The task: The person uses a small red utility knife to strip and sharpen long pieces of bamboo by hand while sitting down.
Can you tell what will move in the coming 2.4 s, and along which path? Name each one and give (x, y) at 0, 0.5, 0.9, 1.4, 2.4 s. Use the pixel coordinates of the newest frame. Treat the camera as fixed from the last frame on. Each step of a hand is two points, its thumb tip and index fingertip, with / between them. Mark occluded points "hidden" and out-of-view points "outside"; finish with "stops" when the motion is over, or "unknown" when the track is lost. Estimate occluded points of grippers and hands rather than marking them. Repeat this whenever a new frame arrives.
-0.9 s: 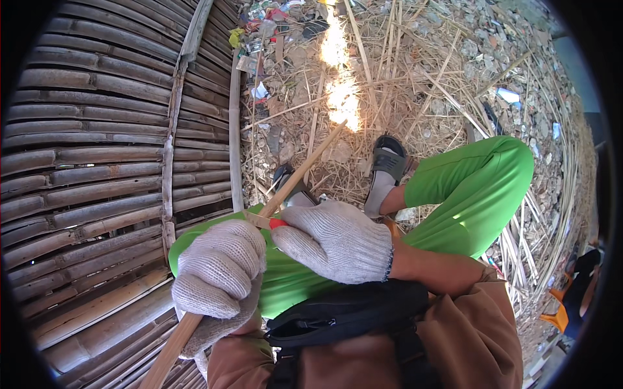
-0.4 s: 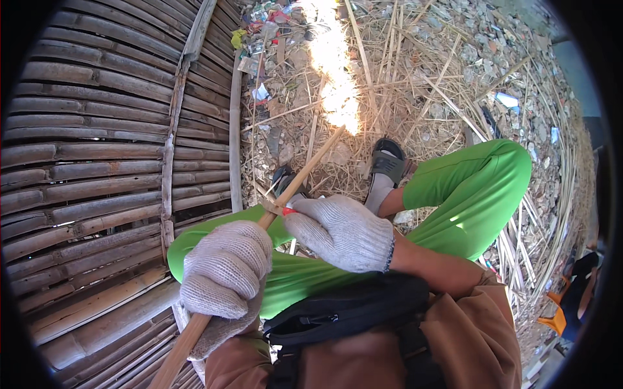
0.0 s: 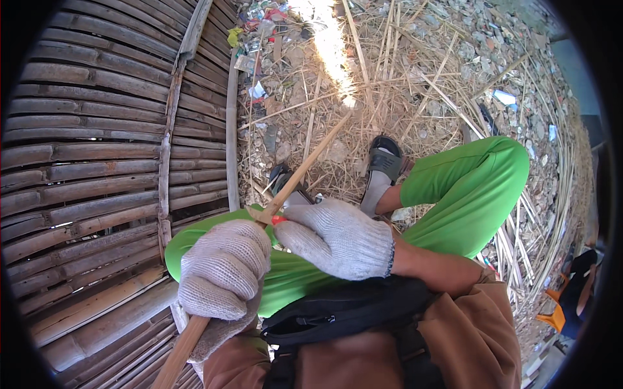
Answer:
left hand: (227, 341)/(243, 306) (235, 348)/(250, 317) (231, 338)/(247, 308) (225, 361)/(253, 311) (213, 358)/(241, 307)

